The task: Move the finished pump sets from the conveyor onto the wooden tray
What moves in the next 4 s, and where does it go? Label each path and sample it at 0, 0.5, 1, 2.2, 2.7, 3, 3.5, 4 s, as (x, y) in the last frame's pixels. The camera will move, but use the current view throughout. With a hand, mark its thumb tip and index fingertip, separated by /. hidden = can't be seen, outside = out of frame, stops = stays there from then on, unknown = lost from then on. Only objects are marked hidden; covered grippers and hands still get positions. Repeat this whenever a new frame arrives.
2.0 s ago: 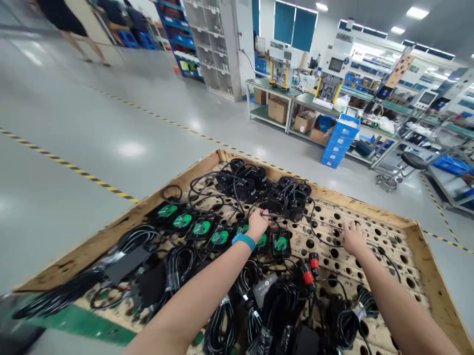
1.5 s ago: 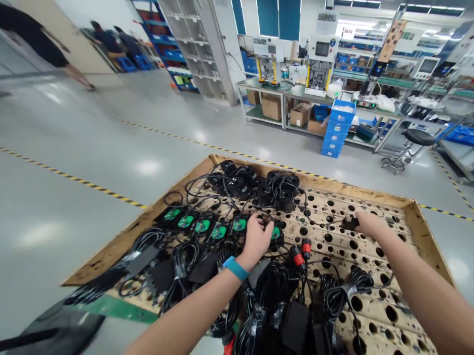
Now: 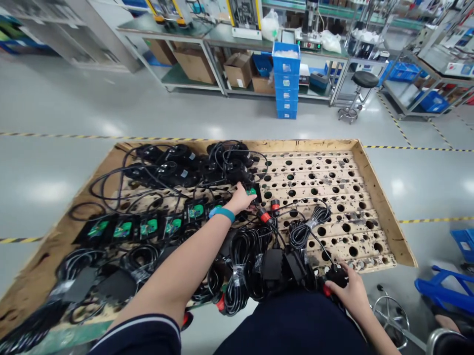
black pump set with cable and adapter: (311, 225) (313, 226) (347, 243) (354, 236) (349, 239) (350, 248) (340, 266) (328, 259)
left hand: (257, 196)/(242, 182) (260, 197)/(240, 187) (260, 202)/(237, 185) (348, 238)/(348, 221) (346, 241)/(347, 232) (348, 249)/(351, 239) (337, 250)/(337, 254) (340, 255)/(337, 246)
right hand: (330, 281)/(340, 265) (370, 282)/(372, 266) (383, 272)/(385, 249) (331, 275)/(322, 270) (339, 281)/(337, 285) (340, 274)/(338, 278) (365, 271)/(357, 264) (335, 244)/(331, 247)

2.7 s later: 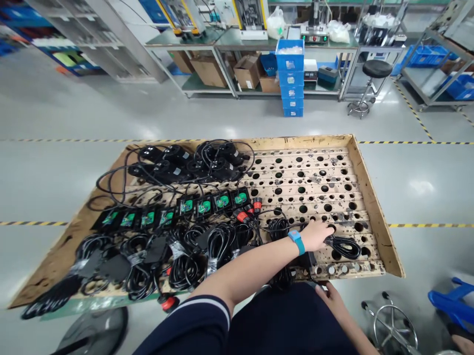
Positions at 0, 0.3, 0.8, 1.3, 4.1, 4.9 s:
black pump set with cable and adapter: (333, 244) (331, 254) (315, 273) (302, 264) hidden hidden
left hand: (327, 246)/(330, 237) (327, 255)/(331, 245) (316, 256)/(315, 259) (310, 262)/(311, 251) outside outside
right hand: (317, 288)/(318, 291) (318, 281)/(318, 284) (337, 282)/(333, 272) (315, 249)/(310, 251) unknown

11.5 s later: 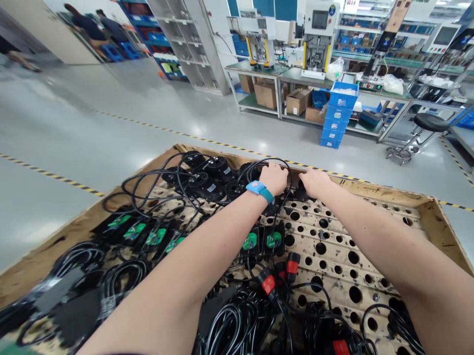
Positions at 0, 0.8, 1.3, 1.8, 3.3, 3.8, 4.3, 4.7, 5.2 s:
black pump set with cable and adapter: (300, 189) outside outside outside hidden outside hidden hidden hidden
left hand: (283, 177)/(284, 174) (305, 213)/(307, 194) outside (432, 347)/(445, 344) (322, 247)/(314, 224) (321, 269)/(319, 232) outside outside outside
right hand: (306, 187)/(302, 181) (435, 287)/(440, 273) outside outside unknown

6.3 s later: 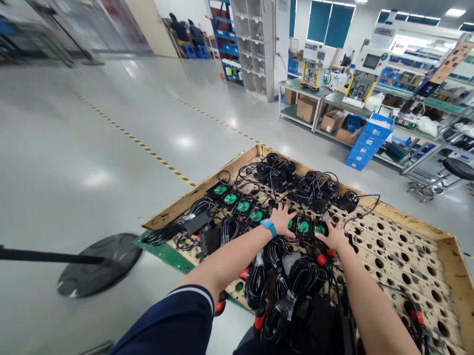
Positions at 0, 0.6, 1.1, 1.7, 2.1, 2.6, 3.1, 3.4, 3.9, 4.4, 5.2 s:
left hand: (294, 239)/(297, 212) (309, 237)/(309, 213) (314, 246)/(315, 223) (320, 252)/(318, 231) (339, 245)/(335, 235) unknown
right hand: (316, 233)/(327, 221) (325, 238)/(336, 232) (347, 249)/(350, 245) (345, 252)/(351, 249) outside/(384, 349) unknown

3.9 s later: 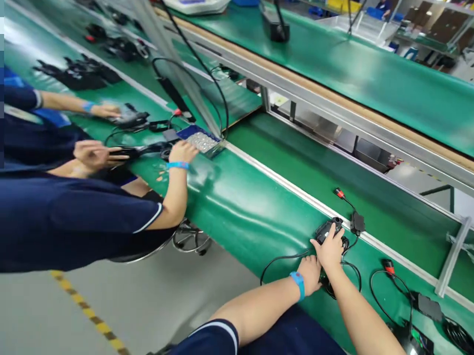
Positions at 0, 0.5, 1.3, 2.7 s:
black pump set with cable and adapter: (331, 251) (323, 252) (329, 256) (291, 260)
left hand: (321, 289)/(317, 264) (240, 250)/(260, 237) (290, 279)/(279, 290) (292, 307)/(294, 279)
right hand: (316, 239)/(335, 225) (314, 229)/(316, 215) (351, 230)/(362, 227) unknown

